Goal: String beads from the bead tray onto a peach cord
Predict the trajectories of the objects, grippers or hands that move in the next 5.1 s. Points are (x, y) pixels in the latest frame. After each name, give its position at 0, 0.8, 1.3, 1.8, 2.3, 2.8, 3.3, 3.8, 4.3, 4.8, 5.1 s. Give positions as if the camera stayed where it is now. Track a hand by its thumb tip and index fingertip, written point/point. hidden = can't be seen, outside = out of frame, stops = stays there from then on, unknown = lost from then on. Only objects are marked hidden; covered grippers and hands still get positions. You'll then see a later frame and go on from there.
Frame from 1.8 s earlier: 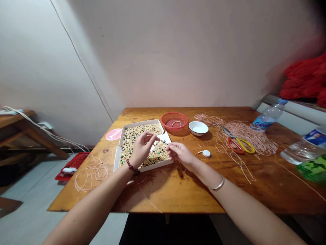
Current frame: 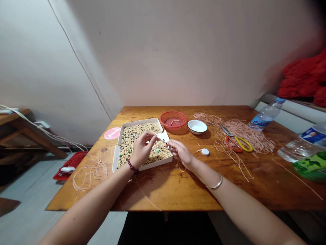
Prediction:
peach cord with strung beads: (166, 143) (167, 144) (167, 143) (167, 142) (167, 144) (168, 144) (168, 144) (168, 143) (172, 141) stops
left hand: (158, 137)/(157, 139) (158, 138)/(157, 139) (156, 135)/(155, 137) (157, 136)/(155, 135) (165, 145)/(166, 150) (162, 144)/(167, 144) (167, 147)/(166, 146) (167, 146)/(165, 147) (160, 141)/(160, 145) stops
right hand: (168, 142)/(167, 147) (171, 145)/(173, 150) (171, 142)/(168, 146) (171, 142)/(172, 146) (167, 143)/(167, 148) (168, 144)/(168, 148) (168, 144)/(168, 148) (167, 143)/(168, 147) (172, 139)/(173, 143) (173, 136)/(172, 143) (176, 134)/(174, 142)

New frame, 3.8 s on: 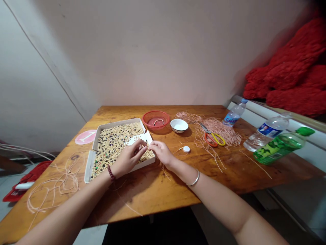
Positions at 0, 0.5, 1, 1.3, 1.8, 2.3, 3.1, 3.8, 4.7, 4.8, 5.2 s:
peach cord with strung beads: (149, 146) (153, 143) (154, 142) (155, 141) (152, 144) (150, 148) (149, 147) (148, 146) (149, 143) (149, 144) (148, 146)
left hand: (147, 148)/(146, 150) (141, 144)/(141, 148) (140, 144)/(140, 147) (140, 143)/(139, 147) (138, 150)/(143, 151) (144, 147)/(143, 153) (140, 144)/(143, 145) (144, 147)/(141, 150) (137, 141)/(137, 143) (141, 142)/(143, 144) (144, 146)/(143, 150)
right hand: (148, 145)/(150, 150) (153, 141)/(154, 144) (154, 138)/(154, 145) (157, 136)/(156, 144) (153, 141)/(153, 146) (150, 144)/(150, 150) (150, 145)/(150, 152) (149, 147)/(151, 153) (152, 142)/(154, 149) (152, 143)/(153, 149) (150, 145)/(150, 151)

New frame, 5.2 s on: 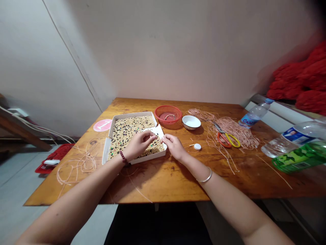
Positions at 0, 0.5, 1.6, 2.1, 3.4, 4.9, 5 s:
peach cord with strung beads: (160, 138) (164, 134) (169, 133) (172, 135) (174, 137) (180, 145) (176, 146)
left hand: (157, 138)/(155, 141) (147, 127)/(147, 132) (141, 122)/(137, 132) (138, 119)/(134, 129) (137, 125)/(132, 129) (124, 114)/(125, 117) (139, 120)/(138, 122)
right hand: (162, 137)/(161, 144) (168, 133)/(168, 138) (170, 131)/(171, 136) (173, 131)/(173, 135) (174, 134)/(175, 140) (181, 123)/(176, 127) (174, 126)/(169, 129)

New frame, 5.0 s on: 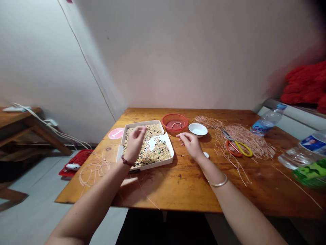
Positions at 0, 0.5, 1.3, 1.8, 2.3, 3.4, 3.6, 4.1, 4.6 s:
peach cord with strung beads: (182, 154) (169, 148) (170, 151) (167, 154) (173, 150) (171, 149) (172, 149) (174, 149) (168, 145)
left hand: (148, 129)/(147, 131) (169, 147)/(169, 151) (166, 159)/(169, 140) (166, 164)/(171, 139) (167, 149)/(170, 145) (166, 151)/(167, 150) (166, 151)/(166, 150) (162, 147)/(163, 146) (159, 145)/(162, 144)
right hand: (180, 135)/(176, 137) (169, 145)/(167, 142) (169, 147)/(169, 146) (164, 154)/(162, 153) (175, 140)/(174, 142) (173, 141)/(168, 141) (173, 141)/(167, 142) (180, 136)/(176, 137) (171, 146)/(169, 147)

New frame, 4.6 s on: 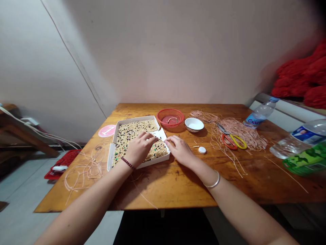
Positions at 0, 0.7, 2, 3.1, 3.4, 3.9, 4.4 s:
left hand: (155, 142)/(158, 141) (158, 138)/(157, 138) (152, 133)/(149, 135) (159, 143)/(158, 142) (159, 141)/(158, 140) (158, 140)/(156, 140) (156, 138)/(154, 139)

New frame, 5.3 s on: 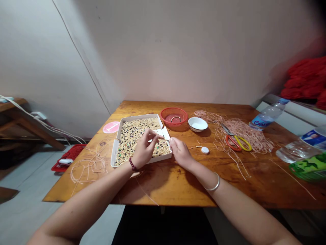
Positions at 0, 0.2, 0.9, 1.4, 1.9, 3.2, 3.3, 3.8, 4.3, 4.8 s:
left hand: (160, 136)/(156, 138) (156, 134)/(153, 136) (159, 137)/(158, 139) (158, 136)/(156, 137) (158, 136)/(156, 138) (156, 134)/(155, 135) (156, 133)/(154, 135) (157, 131)/(154, 133) (158, 134)/(156, 135) (153, 132)/(152, 133)
right hand: (171, 139)/(172, 147) (171, 136)/(173, 146) (166, 141)/(166, 149) (168, 140)/(166, 145) (167, 141)/(169, 150) (173, 134)/(164, 142) (174, 133)/(163, 142) (169, 139)/(162, 143) (165, 143)/(163, 144) (164, 146)/(164, 146)

